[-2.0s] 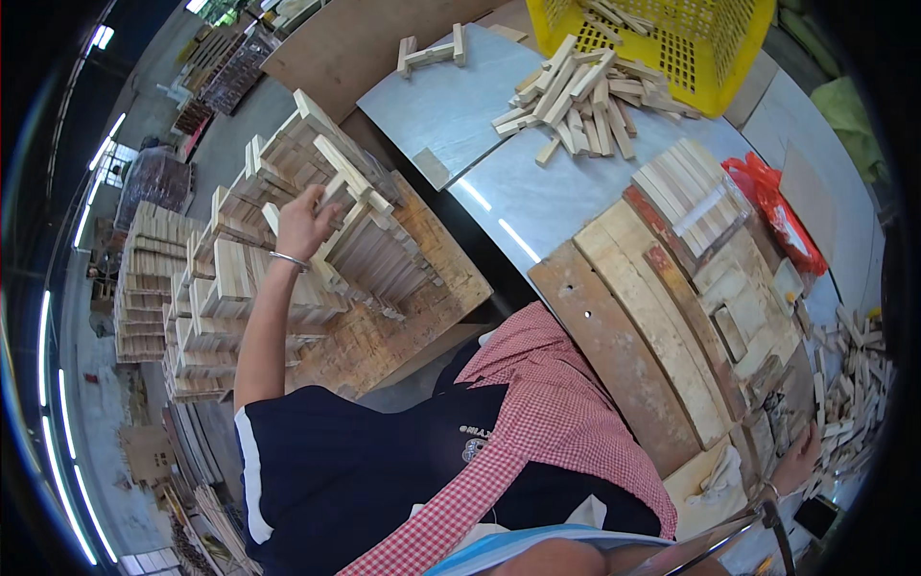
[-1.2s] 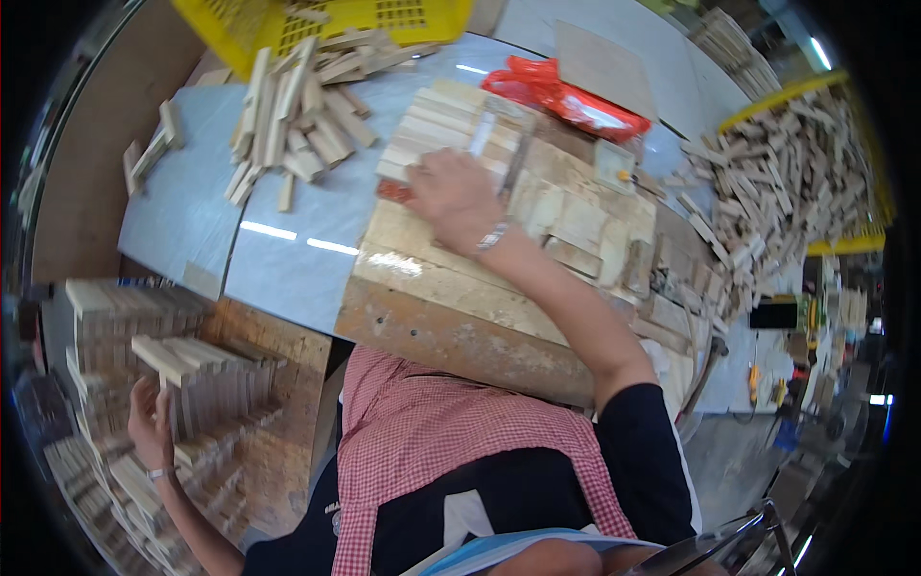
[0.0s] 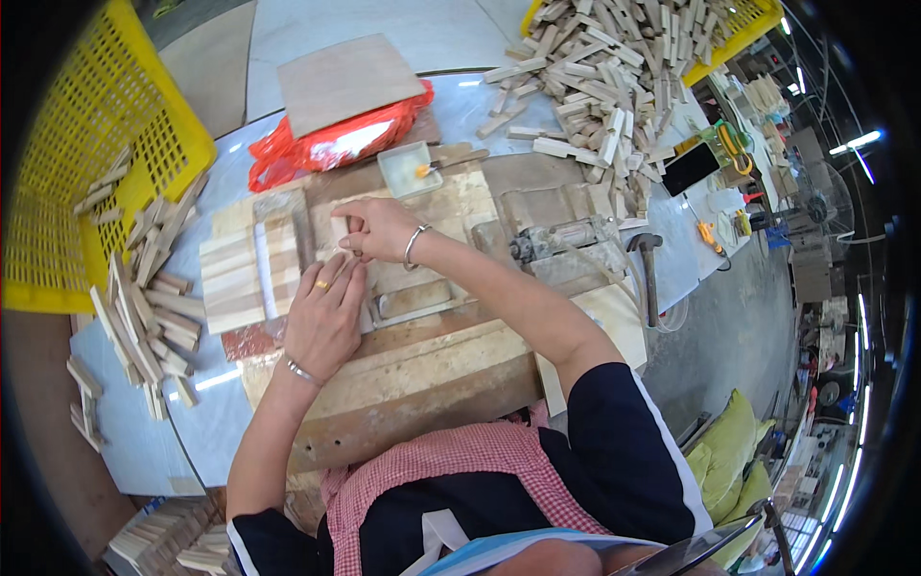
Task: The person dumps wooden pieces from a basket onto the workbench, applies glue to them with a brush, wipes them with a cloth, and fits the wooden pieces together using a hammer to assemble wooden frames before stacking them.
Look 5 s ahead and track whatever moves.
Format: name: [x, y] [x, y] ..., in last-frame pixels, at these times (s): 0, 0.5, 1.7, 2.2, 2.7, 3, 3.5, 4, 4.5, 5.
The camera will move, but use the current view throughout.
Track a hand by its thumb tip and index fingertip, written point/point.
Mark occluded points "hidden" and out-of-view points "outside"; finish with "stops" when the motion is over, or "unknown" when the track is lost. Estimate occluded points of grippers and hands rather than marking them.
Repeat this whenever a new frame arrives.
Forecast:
short wooden crossbar: [498, 120] [498, 120] [404, 280] [404, 279] [402, 281] [411, 280] [405, 284] [405, 280] stops
notched wooden strip: [243, 232] [243, 232] [243, 232] [243, 232] [243, 232] [243, 232] [249, 235] [309, 136] [471, 240] [464, 240]
left hand: [348, 301]/[357, 264] [346, 307]/[355, 273] [341, 301]/[356, 264] [372, 311]/[362, 272] [460, 335]/[429, 273] [462, 338]/[434, 275] [462, 340]/[444, 292] [464, 333]/[439, 271] [466, 332]/[444, 271] [473, 337]/[474, 282]
right hand: [346, 236]/[341, 210] [481, 125]/[498, 125] [480, 263]/[442, 258] [479, 264]/[436, 260] [478, 266]/[441, 264] [353, 215]/[341, 204] [232, 245]/[236, 225] [329, 161]/[306, 117] [452, 210]/[451, 182] [445, 203]/[445, 186]

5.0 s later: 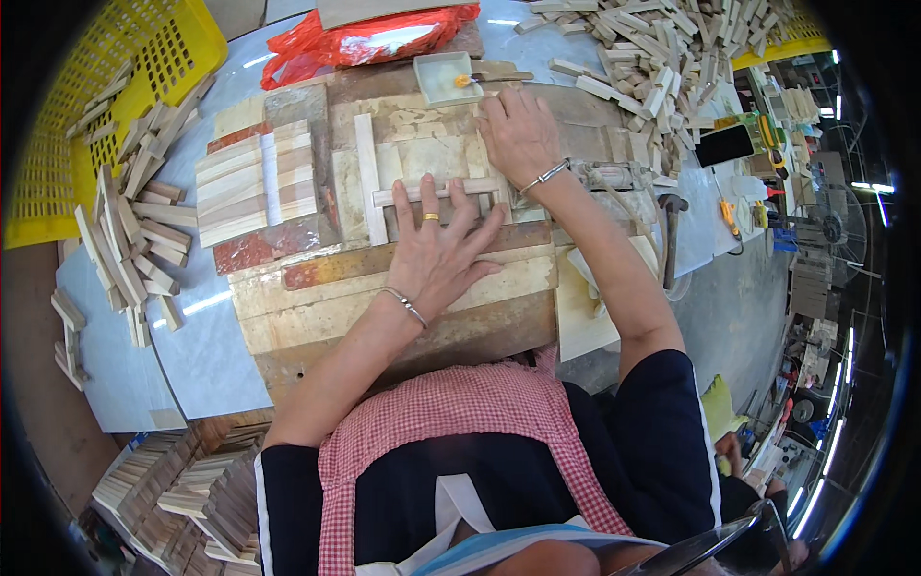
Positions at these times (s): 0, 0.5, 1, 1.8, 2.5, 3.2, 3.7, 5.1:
white cloth: [584, 271] [585, 265] [499, 170] [605, 253] [601, 269] [597, 266] [573, 203] [578, 222]
left hand: [493, 265]/[503, 206] [482, 260]/[474, 195] [472, 259]/[458, 196] [411, 184]/[418, 164] [416, 207]/[424, 201] [417, 211]/[423, 170] [463, 250]/[448, 182] [453, 246]/[436, 185]
right hand: [479, 121]/[482, 103] [592, 265]/[593, 245] [495, 178]/[491, 156] [581, 248]/[586, 237] [586, 272]/[596, 260] [576, 270]/[587, 252] [553, 210]/[554, 195] [552, 224]/[562, 207]

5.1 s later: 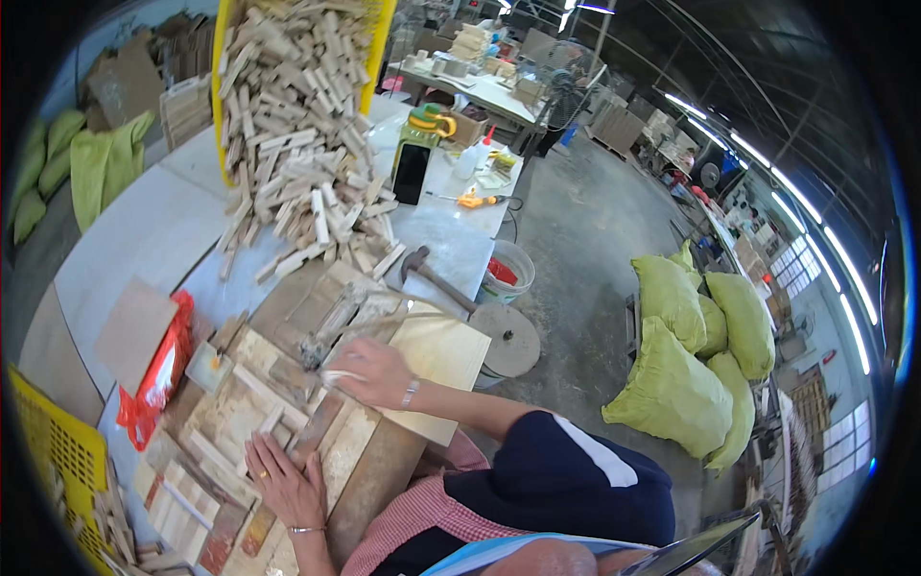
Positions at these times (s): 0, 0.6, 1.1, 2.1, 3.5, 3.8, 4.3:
notched wooden strip: [271, 396] [271, 396] [271, 396] [271, 396] [271, 396] [271, 396] [239, 386]
white cloth: [338, 377] [408, 375] stops
claw hammer: [433, 276] [424, 274] [423, 275] [301, 371] [383, 284] [427, 289] [442, 286]
left hand: [311, 458]/[263, 437] [302, 461]/[257, 438] [302, 460]/[257, 435] [318, 452]/[268, 432] [320, 450]/[274, 430] [251, 447]/[240, 435] [215, 427]/[196, 410]
right hand: [339, 388]/[332, 374] [431, 299]/[432, 284] [427, 294]/[434, 289] [345, 395]/[326, 368] [406, 313]/[398, 290] [444, 311]/[439, 292] [423, 304]/[425, 294]

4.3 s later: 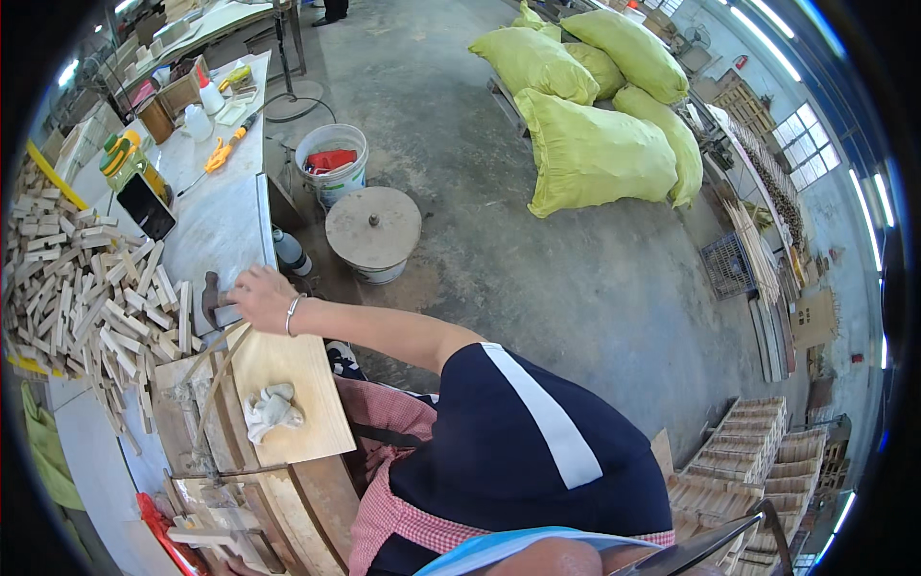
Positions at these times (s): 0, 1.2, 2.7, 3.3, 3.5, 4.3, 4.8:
notched wooden strip: [206, 536] outside stops
notched wooden strip: outside outside [265, 554] outside stops
short wooden crossbar: hidden hidden [149, 507] [139, 423] [139, 423] outside outside
claw hammer: [227, 298] hidden [208, 372] stops
left hand: [232, 563]/[217, 560] outside outside outside outside outside [280, 566]/[256, 566]
right hand: [242, 311]/[236, 301] [239, 554]/[238, 561] [251, 558]/[235, 551] [150, 374]/[147, 371] [147, 370]/[141, 366] [254, 522]/[252, 535] [256, 521]/[251, 533]

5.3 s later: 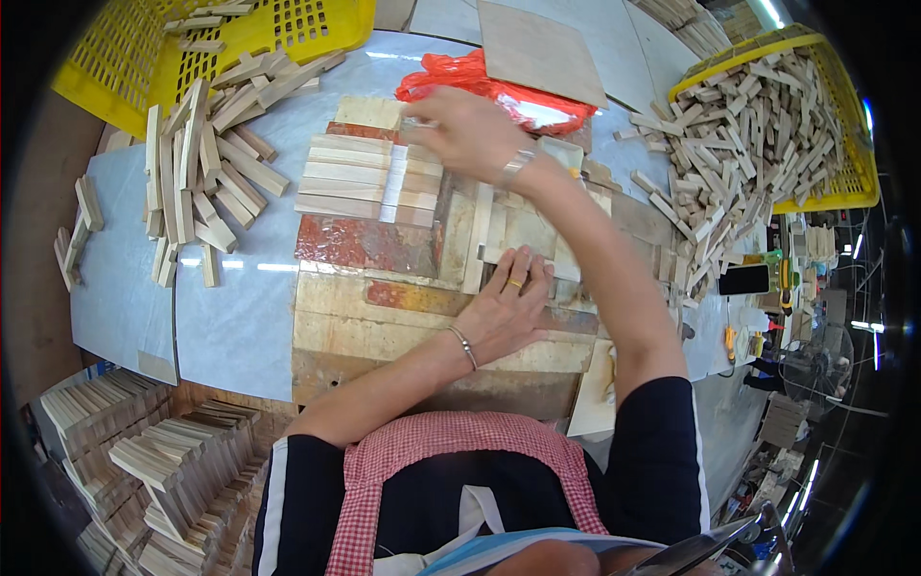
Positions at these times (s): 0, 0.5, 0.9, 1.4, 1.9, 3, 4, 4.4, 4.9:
notched wooden strip: [478, 238] [478, 238] [478, 238] [478, 238] [478, 238] [478, 238] [478, 238] [547, 130] [457, 167]
short wooden crossbar: [527, 264] [526, 258] [539, 264] [533, 260] [527, 257] [520, 250] [520, 250] [525, 182] [487, 209]
notched wooden strip: [374, 145] [391, 68] [589, 249] [574, 247] [574, 250] [578, 258] [578, 258] [562, 246] [552, 241]
white cloth: [617, 373] [617, 373] [617, 373] hidden hidden [548, 230] [603, 346] stops
left hand: [543, 332]/[545, 271] [543, 331]/[556, 276] [536, 324]/[555, 266] [544, 327]/[575, 286] [539, 327]/[573, 289] [534, 325]/[541, 276] [509, 238]/[514, 230] [517, 173]/[513, 159] [471, 190]/[474, 186]
right hand: [418, 135]/[416, 118] [404, 99]/[394, 68] [584, 201]/[594, 179] [572, 206]/[580, 198] [574, 211]/[574, 205] [539, 229]/[541, 213] [593, 345]/[605, 339] [587, 344]/[609, 334] [588, 340]/[604, 327]

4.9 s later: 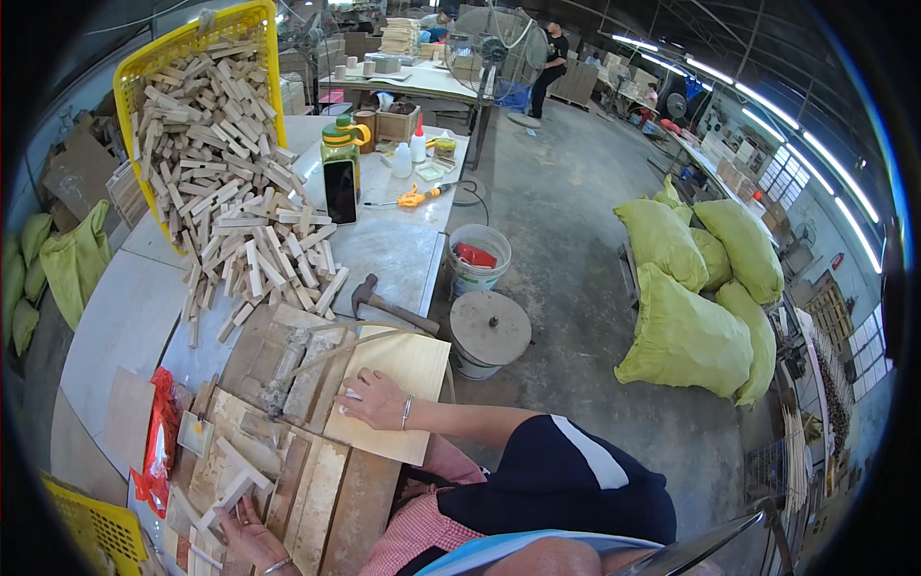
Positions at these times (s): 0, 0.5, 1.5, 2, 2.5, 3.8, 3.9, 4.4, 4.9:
notched wooden strip: [194, 520] [218, 510] [225, 519] [225, 519] [225, 519] hidden hidden hidden hidden
short wooden crossbar: [227, 498] [243, 487] [248, 490] [248, 490] [248, 490] hidden hidden hidden hidden
white cloth: [351, 399] [351, 398] [258, 450] [211, 511] [224, 471] hidden hidden hidden hidden
left hand: [211, 510]/[217, 497] [259, 503]/[257, 494] [306, 490]/[255, 481] [310, 484]/[280, 479] [311, 485]/[265, 478] unknown
right hand: [350, 416]/[339, 399] [357, 407]/[343, 394] [283, 444]/[268, 445] [234, 508]/[230, 504] [248, 454]/[236, 447] [260, 439]/[244, 437] [247, 451]/[232, 452] [222, 566]/[213, 565] [210, 566]/[198, 573]

